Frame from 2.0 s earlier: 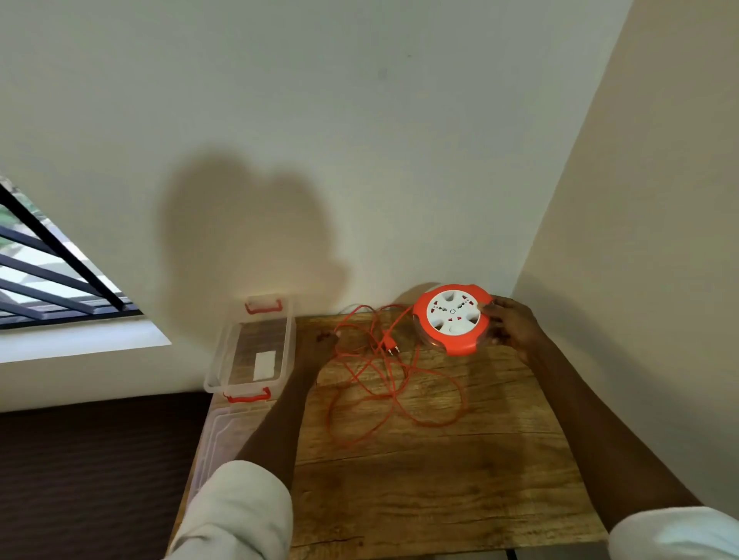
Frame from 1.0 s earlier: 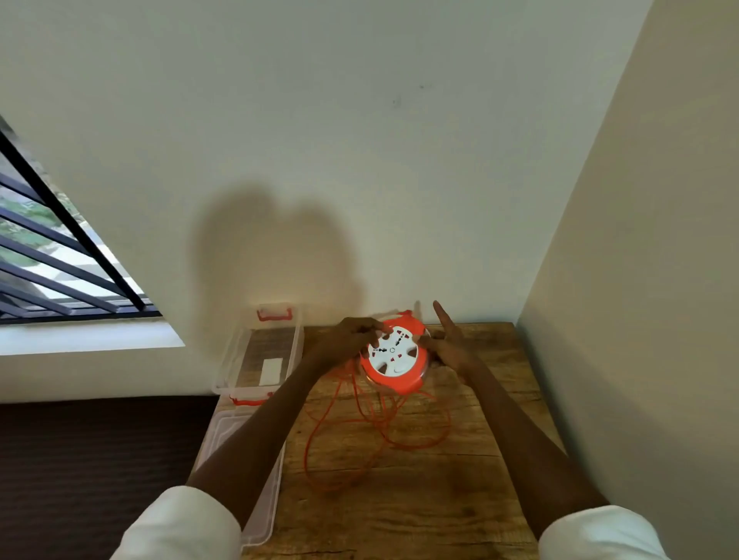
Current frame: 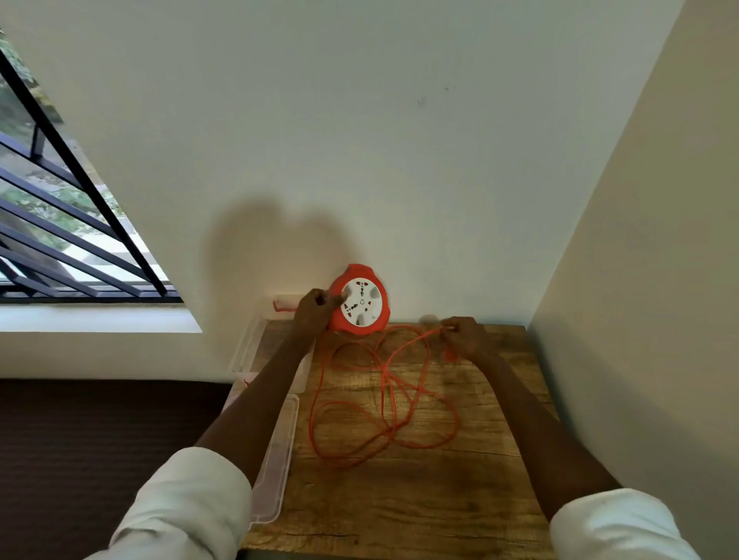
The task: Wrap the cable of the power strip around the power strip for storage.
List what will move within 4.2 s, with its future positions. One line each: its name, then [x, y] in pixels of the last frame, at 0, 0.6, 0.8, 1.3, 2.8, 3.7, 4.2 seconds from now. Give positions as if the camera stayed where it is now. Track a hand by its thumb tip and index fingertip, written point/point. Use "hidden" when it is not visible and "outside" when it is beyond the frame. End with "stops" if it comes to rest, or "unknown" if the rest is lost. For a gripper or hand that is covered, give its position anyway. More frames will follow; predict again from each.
orange and white round power strip reel with cable: [360, 300] [363, 305] [376, 298] [385, 293] [390, 301] [402, 301] [398, 305]
left hand: [347, 292]/[338, 302] [335, 284]/[342, 296] [329, 302]/[336, 309] [360, 305]/[362, 300] [371, 310]/[374, 305] [385, 316]/[386, 308] [373, 302]/[375, 302]
right hand: [441, 332]/[439, 327] [387, 286]/[382, 288] [398, 285]/[398, 283] [412, 284]/[407, 282] [404, 304]/[405, 311] [393, 291]/[414, 288] [418, 309]/[417, 301]

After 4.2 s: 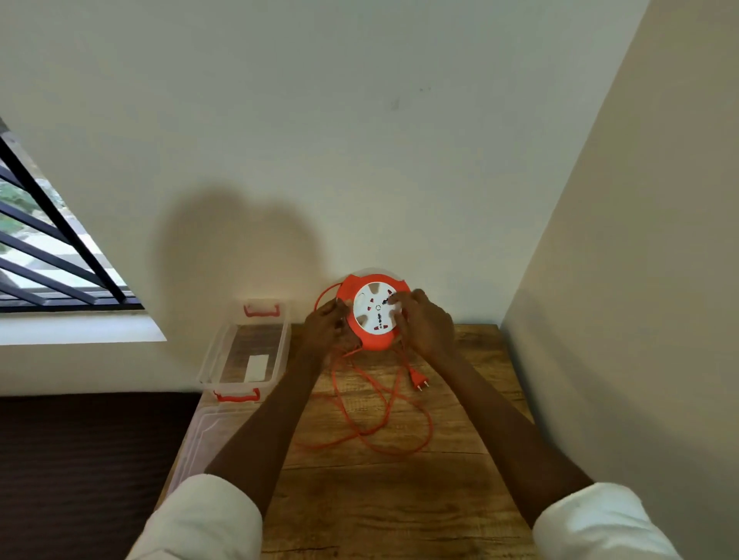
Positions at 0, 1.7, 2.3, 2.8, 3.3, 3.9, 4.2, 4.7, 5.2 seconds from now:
orange and white round power strip reel with cable: [374, 309] [391, 290] [379, 289] [392, 319] [400, 302] [383, 309] [384, 330] [392, 319] [393, 312]
right hand: [395, 313]/[394, 305] [381, 288]/[408, 278] [406, 299]/[409, 291] [411, 355]/[386, 322] [398, 292]/[411, 301] [388, 311]/[394, 294] [406, 354]/[374, 328] [404, 346]/[384, 313] [383, 322]/[400, 297]

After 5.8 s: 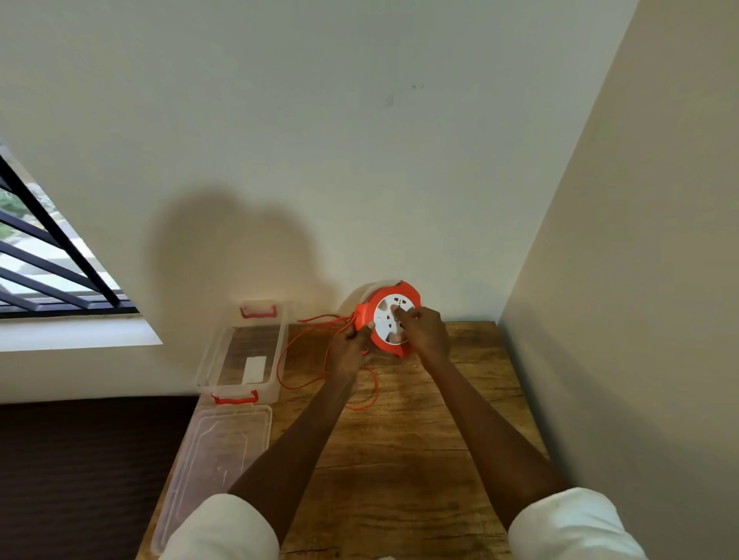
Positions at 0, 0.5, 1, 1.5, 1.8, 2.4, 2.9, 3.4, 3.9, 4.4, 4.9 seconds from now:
orange and white round power strip reel with cable: [390, 318] [389, 318] [402, 300] [415, 296] [409, 301] [392, 331] [354, 340] [346, 310] [357, 301] [376, 307] [380, 323]
left hand: [374, 325]/[372, 318] [352, 324]/[360, 341] [365, 318]/[356, 304] [373, 336]/[373, 341] [371, 338]/[381, 336] [368, 331]/[369, 334] [333, 328]/[330, 326] [316, 305]/[322, 309] [331, 295]/[332, 300] [357, 316]/[354, 315] [361, 314]/[356, 308]
right hand: [396, 305]/[404, 316] [410, 306]/[408, 310] [422, 285]/[423, 288] [438, 288]/[435, 289] [425, 301]/[431, 295] [410, 332]/[405, 331] [419, 332]/[418, 345] [432, 367]/[431, 370] [400, 293]/[392, 302] [396, 299]/[402, 287] [410, 353]/[375, 328]

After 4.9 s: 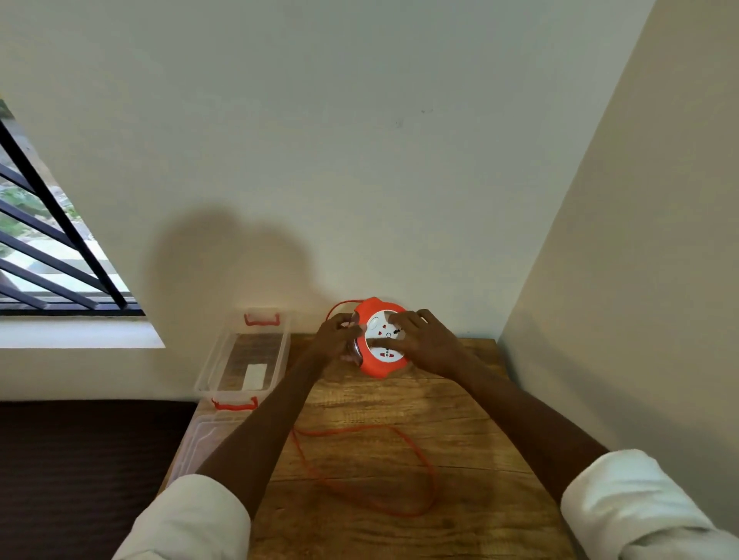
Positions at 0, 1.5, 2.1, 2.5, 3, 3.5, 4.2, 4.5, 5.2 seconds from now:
orange and white round power strip reel with cable: [382, 336] [412, 321] [428, 299] [419, 303] [407, 304] [377, 311] [388, 335] [391, 325] [378, 320]
left hand: [363, 326]/[359, 319] [348, 311]/[351, 303] [362, 367]/[363, 387] [398, 370]/[399, 361] [393, 327]/[368, 305] [361, 317]/[363, 318] [372, 332]/[373, 329] [375, 335]/[371, 326] [360, 322]/[362, 322]
right hand: [411, 367]/[376, 340] [405, 316]/[428, 311] [427, 287]/[435, 297] [419, 291]/[425, 303] [410, 296]/[407, 312] [399, 319]/[399, 303] [414, 368]/[386, 338] [382, 335]/[388, 305] [403, 319]/[408, 318]

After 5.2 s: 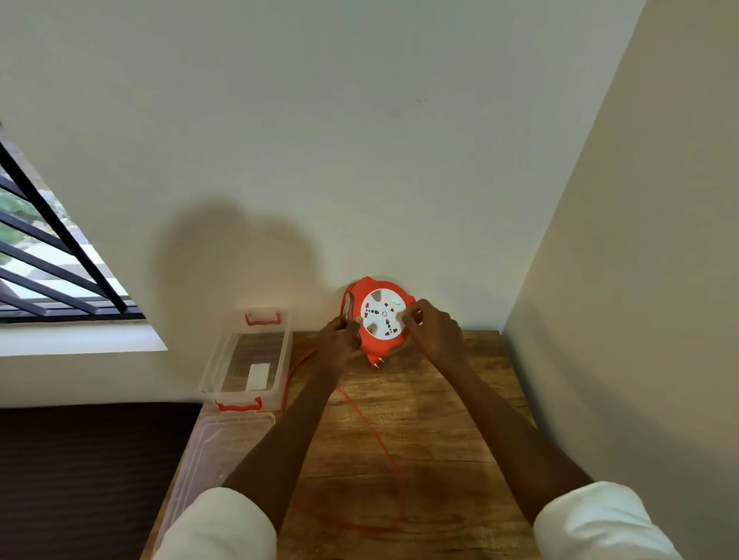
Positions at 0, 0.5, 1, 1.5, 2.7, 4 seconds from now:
orange and white round power strip reel with cable: [380, 315] [384, 334] [391, 329] [384, 326] [386, 330] [375, 338]
left hand: [361, 318]/[363, 318] [367, 328]/[369, 331] [378, 336]/[374, 327] [363, 326]/[366, 325] [367, 335]/[369, 330] [360, 326]/[361, 328]
right hand: [405, 314]/[410, 313] [420, 367]/[382, 341] [380, 321]/[404, 314] [399, 319]/[406, 324] [373, 320]/[396, 315] [379, 360]/[363, 329]

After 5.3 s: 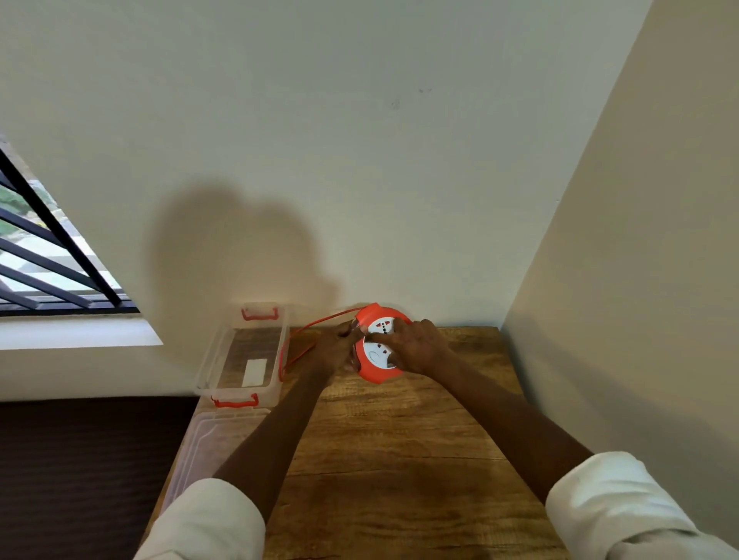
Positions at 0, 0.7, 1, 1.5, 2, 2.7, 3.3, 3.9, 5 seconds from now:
orange and white round power strip reel with cable: [382, 343] [383, 323] [369, 321] [375, 337] [383, 330] [370, 327] [381, 330] [383, 332] [356, 378]
left hand: [366, 327]/[368, 327] [367, 331]/[362, 324] [351, 324]/[352, 323] [357, 320]/[358, 324] [368, 329]/[369, 324] [347, 318]/[350, 322] [362, 317]/[365, 318] [363, 329]/[362, 323] [331, 356]/[335, 359]
right hand: [387, 359]/[370, 327] [379, 305]/[393, 321] [387, 320]/[393, 323] [396, 358]/[361, 334] [369, 324]/[393, 311] [390, 339]/[372, 325] [401, 349]/[377, 326] [375, 341]/[385, 310] [367, 346]/[369, 354]

